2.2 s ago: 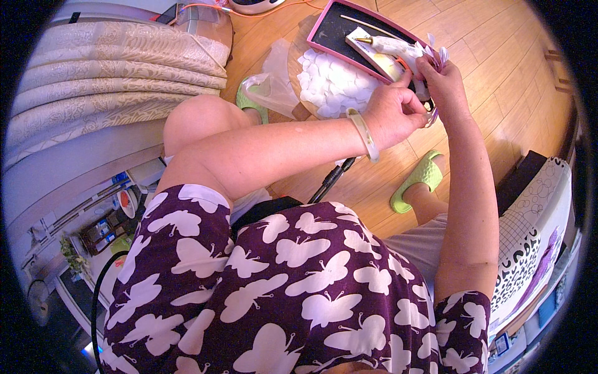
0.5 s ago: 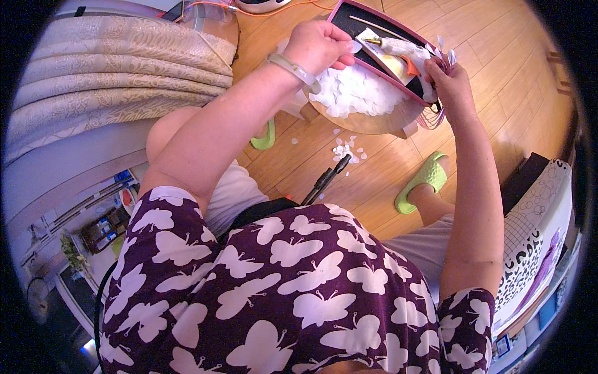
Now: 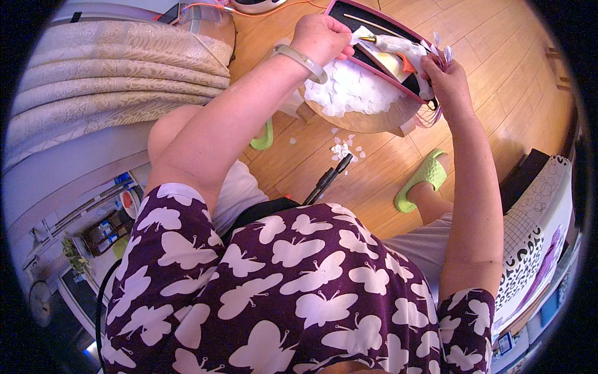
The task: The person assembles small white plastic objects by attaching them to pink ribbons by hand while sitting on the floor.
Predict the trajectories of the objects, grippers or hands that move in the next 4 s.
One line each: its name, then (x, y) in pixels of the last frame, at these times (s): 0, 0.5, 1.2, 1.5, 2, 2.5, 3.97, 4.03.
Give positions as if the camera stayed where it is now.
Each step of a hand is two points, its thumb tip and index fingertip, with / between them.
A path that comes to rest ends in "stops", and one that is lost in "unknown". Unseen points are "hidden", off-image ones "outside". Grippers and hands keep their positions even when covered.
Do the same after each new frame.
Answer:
bunch of pink stems with white petals: (443, 65) (443, 65) (443, 65) (443, 65) (443, 65) (442, 65) (460, 82) (464, 87)
small white petal: (355, 39) (357, 39) (358, 41) (358, 42) (357, 38) (355, 38) (385, 58) (389, 62)
left hand: (351, 37)/(349, 37) (354, 34)/(353, 35) (356, 37)/(353, 37) (356, 38)/(353, 38) (354, 31)/(352, 33) (351, 36)/(351, 35) (383, 53)/(380, 50) (389, 58)/(386, 55)

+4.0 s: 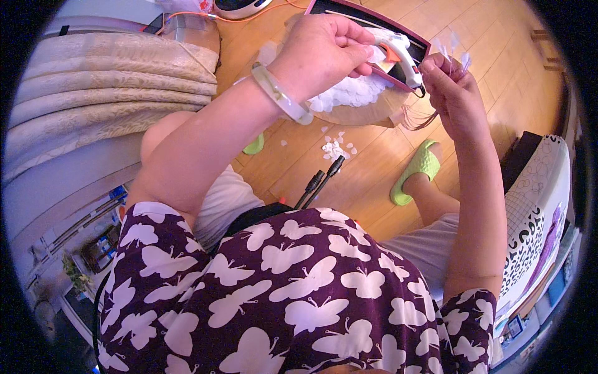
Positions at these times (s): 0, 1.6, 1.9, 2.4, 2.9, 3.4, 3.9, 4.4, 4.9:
bunch of pink stems with white petals: (452, 73) (449, 88) stops
small white petal: (376, 53) (396, 78) (396, 78) (395, 80) (402, 79) (405, 74) (402, 71) stops
left hand: (375, 49)/(373, 47) (395, 74)/(395, 69) (395, 74)/(394, 68) (380, 79)/(396, 73) (391, 84)/(396, 77) (398, 80)/(399, 79) (397, 76)/(397, 72) (394, 70)/(391, 61) (393, 72)/(394, 66)
right hand: (427, 64)/(424, 71) (411, 79)/(409, 77) (411, 81)/(408, 77) (413, 78)/(412, 83) (412, 78)/(411, 82) (414, 78)/(408, 82) (411, 77)/(402, 81) (408, 76)/(400, 78) (411, 81)/(405, 75)

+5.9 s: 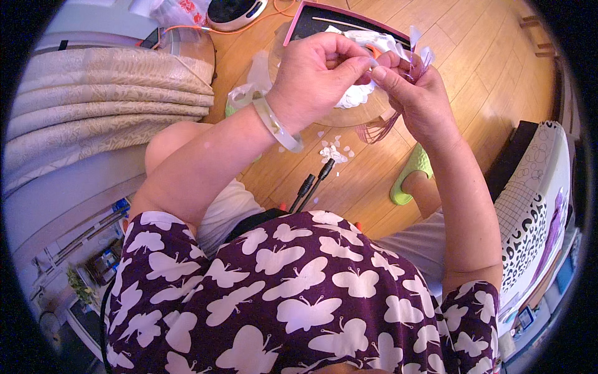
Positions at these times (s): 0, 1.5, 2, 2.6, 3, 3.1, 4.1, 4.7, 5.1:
bunch of pink stems with white petals: (417, 71) (396, 72) (404, 65) (432, 61) (438, 69) (437, 69) (437, 68) (426, 64) (414, 63)
small white petal: (372, 65) (401, 50) (390, 40) hidden hidden hidden hidden hidden hidden
left hand: (368, 60)/(369, 58) (396, 55)/(400, 46) (384, 45)/(383, 40) (348, 57)/(344, 58) (326, 85)/(325, 78) (329, 87)/(329, 77) (329, 86)/(327, 79) (361, 59)/(362, 57) (374, 65)/(378, 67)
right hand: (380, 68)/(377, 72) (361, 75)/(368, 76) (376, 65)/(372, 57) (397, 47)/(395, 52) (407, 57)/(403, 60) (406, 56)/(402, 60) (406, 55)/(401, 57) (395, 46)/(393, 54) (387, 47)/(383, 51)

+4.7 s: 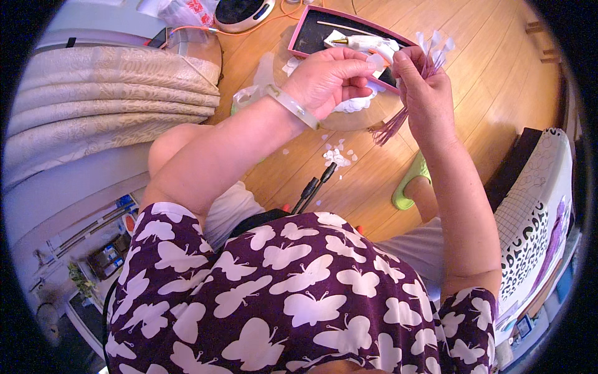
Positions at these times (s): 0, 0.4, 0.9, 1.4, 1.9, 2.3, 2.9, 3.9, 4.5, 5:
bunch of pink stems with white petals: (429, 71) (417, 69) (434, 51) (414, 50) stops
small white petal: (377, 62) (380, 63) (363, 69) (392, 84) (408, 99) (415, 103) (416, 106) (419, 109) (399, 99) (322, 44)
left hand: (365, 65)/(366, 63) (378, 71)/(382, 73) (361, 70)/(357, 73) (390, 86)/(383, 87) (404, 100)/(398, 100) (408, 102)/(402, 102) (411, 106)/(404, 104) (413, 110)/(404, 107) (395, 99)/(390, 100) (317, 43)/(317, 47)
right hand: (399, 52)/(397, 60) (390, 53)/(387, 57) (404, 40)/(403, 49) (394, 49)/(397, 55) stops

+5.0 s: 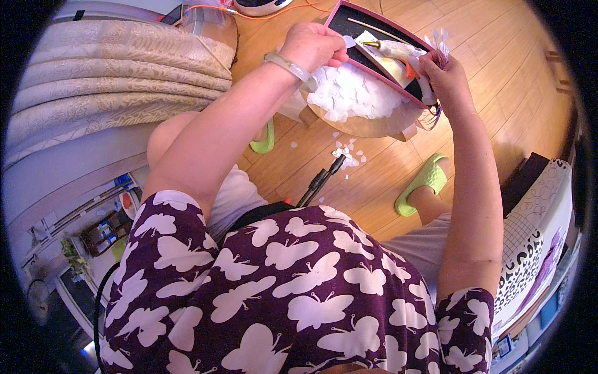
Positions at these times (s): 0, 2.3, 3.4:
left hand: (345, 41)/(344, 44) (358, 38)/(354, 40) unknown

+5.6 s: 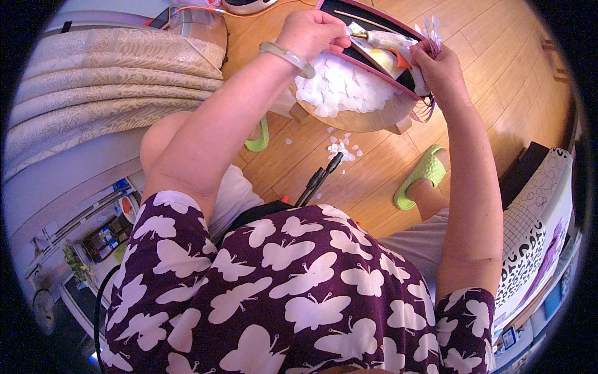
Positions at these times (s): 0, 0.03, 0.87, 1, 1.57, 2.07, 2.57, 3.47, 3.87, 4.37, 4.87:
bunch of pink stems with white petals: (434, 50) (434, 51) (434, 50) (434, 50) (455, 67) (467, 103) (464, 102) (460, 99) (462, 99) (461, 100) (463, 104)
small white petal: (349, 32) (350, 32) (349, 36) (349, 36) (374, 51) (404, 84) (408, 86) (405, 89) (407, 87) (413, 96) (414, 92)
left hand: (346, 26)/(345, 30) (345, 26)/(344, 29) (346, 32)/(344, 33) (345, 34)/(345, 35) (368, 50)/(365, 48) (402, 83)/(400, 77) (405, 84)/(404, 77) (403, 87)/(402, 80) (397, 96)/(407, 71) (400, 102)/(406, 97) (405, 95)/(408, 93)
right hand: (413, 48)/(415, 55) (412, 48)/(416, 55) (412, 47)/(415, 55) (412, 47)/(414, 55) (426, 57)/(426, 64) (429, 90)/(427, 93) (424, 89)/(423, 95) (417, 93)/(419, 97) (422, 91)/(422, 95) (422, 95)/(422, 96) (422, 95)/(420, 100)

